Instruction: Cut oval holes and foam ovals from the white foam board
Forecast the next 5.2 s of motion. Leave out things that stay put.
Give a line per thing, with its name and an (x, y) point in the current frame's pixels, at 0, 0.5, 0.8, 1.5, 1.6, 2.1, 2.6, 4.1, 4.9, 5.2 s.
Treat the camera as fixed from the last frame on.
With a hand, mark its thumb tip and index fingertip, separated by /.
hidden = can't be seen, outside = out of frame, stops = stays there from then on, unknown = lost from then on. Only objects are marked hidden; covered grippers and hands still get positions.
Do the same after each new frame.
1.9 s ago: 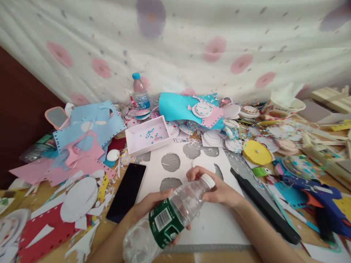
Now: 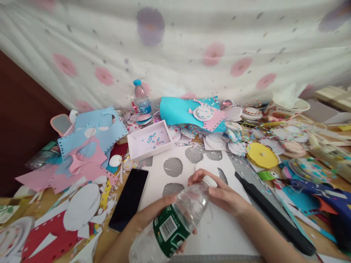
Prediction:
clear plastic bottle with green label: (171, 226) (168, 221) (168, 218) (168, 231) (169, 230) (173, 222) (176, 227) (166, 221) (165, 221) (172, 228)
thin wire loop: hidden (201, 201) hidden hidden hidden hidden hidden (187, 233) (187, 237) (203, 231)
left hand: (174, 193)/(194, 231) (171, 188)/(190, 219) (167, 185)/(189, 215) (170, 225)/(201, 215) (169, 229)/(201, 222) (178, 217)/(195, 212) (179, 208)/(189, 190) (173, 231)/(173, 197) (172, 232)/(175, 199) (181, 242)/(184, 207)
right hand: (211, 191)/(197, 182) (211, 198)/(192, 171) (202, 203)/(189, 167) (211, 190)/(196, 166) (210, 193)/(194, 168) (193, 215)/(187, 181) (204, 215)/(187, 172) (201, 211)/(198, 209) (197, 205)/(196, 207) (199, 195)/(196, 194)

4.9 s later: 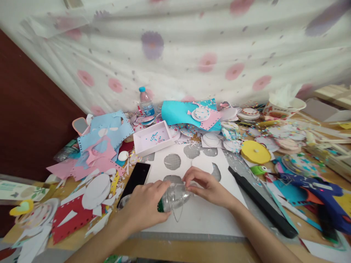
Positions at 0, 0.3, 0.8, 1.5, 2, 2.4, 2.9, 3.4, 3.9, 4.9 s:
clear plastic bottle with green label: (162, 200) (168, 207) (171, 205) (165, 190) (164, 187) (163, 190) (163, 194) (162, 194) (162, 193) (155, 192)
thin wire loop: (178, 210) (194, 211) (197, 204) (185, 177) (180, 174) (180, 174) (179, 183) stops
left hand: (168, 210)/(172, 185) (174, 219)/(179, 192) (179, 215)/(181, 188) (174, 193)/(167, 171) (172, 191)/(166, 173) (169, 194)/(164, 174) (169, 199)/(164, 177) (169, 200)/(167, 171) (168, 199)/(159, 181) (165, 196)/(160, 180)
right hand: (187, 188)/(187, 189) (189, 180)/(187, 178) (192, 182)/(188, 180) (192, 185)/(190, 185) (190, 181)/(186, 182) (186, 185)/(184, 189) (183, 191)/(185, 196) (182, 193)/(183, 199) (182, 193)/(183, 199) (185, 190)/(182, 196)

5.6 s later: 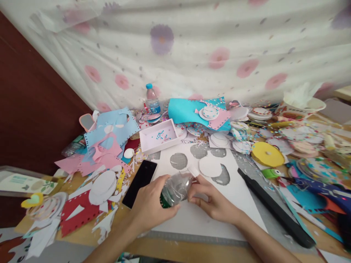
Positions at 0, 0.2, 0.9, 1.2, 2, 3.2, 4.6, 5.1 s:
clear plastic bottle with green label: (167, 196) (166, 194) (167, 195) (167, 194) (170, 195) (172, 195) (164, 201) (176, 213)
thin wire loop: (187, 188) (188, 185) (188, 185) (188, 184) (191, 188) (193, 185) (195, 185) (199, 184)
left hand: (174, 203)/(172, 177) (173, 201)/(170, 177) (174, 204)/(172, 177) (174, 203)/(172, 176) (177, 205)/(177, 179) (188, 196)/(182, 182) (179, 192)/(180, 183) (178, 177)/(196, 198)
right hand: (191, 198)/(192, 205) (192, 194)/(193, 201) (192, 191)/(193, 198) (192, 191)/(192, 197) (192, 199)/(195, 205) (197, 196)/(199, 198) (202, 200)/(204, 199) (210, 191)/(207, 192)

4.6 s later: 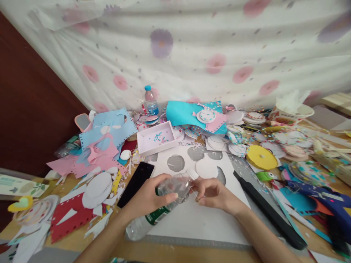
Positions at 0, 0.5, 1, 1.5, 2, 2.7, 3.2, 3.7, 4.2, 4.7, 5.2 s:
clear plastic bottle with green label: (160, 205) (172, 216) (174, 209) (175, 211) (159, 205) (164, 196) (165, 200) stops
thin wire loop: (191, 188) (195, 187) (192, 180) (193, 184) (186, 191) hidden hidden hidden hidden hidden hidden
left hand: (175, 194)/(177, 185) (175, 180)/(192, 201) (171, 178)/(193, 209) (174, 179)/(190, 208) (174, 191)/(172, 186) (180, 199)/(169, 178) (178, 206)/(172, 185) stops
right hand: (198, 203)/(201, 202) (206, 194)/(203, 195) (199, 178)/(195, 173) (203, 189)/(187, 173) (200, 179)/(191, 174) (192, 180)/(190, 199) (187, 195)/(188, 198) (187, 199)/(183, 182) (188, 198)/(187, 182) (190, 197)/(187, 190) (191, 197)/(187, 197)

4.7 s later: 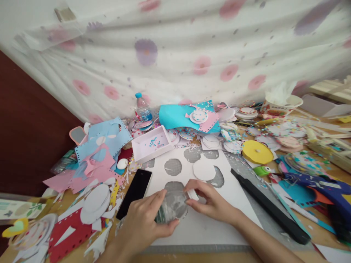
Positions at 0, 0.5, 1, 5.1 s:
right hand: (187, 202)/(184, 195) (188, 202)/(185, 202) (189, 202)/(188, 204) unknown

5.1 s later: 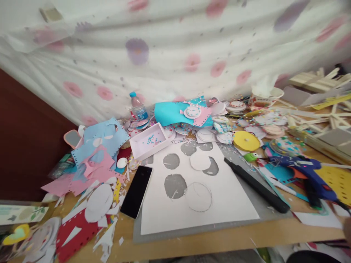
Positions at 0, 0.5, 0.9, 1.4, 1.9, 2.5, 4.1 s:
thin wire loop: (199, 197) (199, 197) (199, 197) (219, 200) (249, 190) (199, 181) (200, 203)
white foam oval: (200, 161) (200, 161) (200, 161) (198, 160) (200, 197) (195, 197) (202, 197)

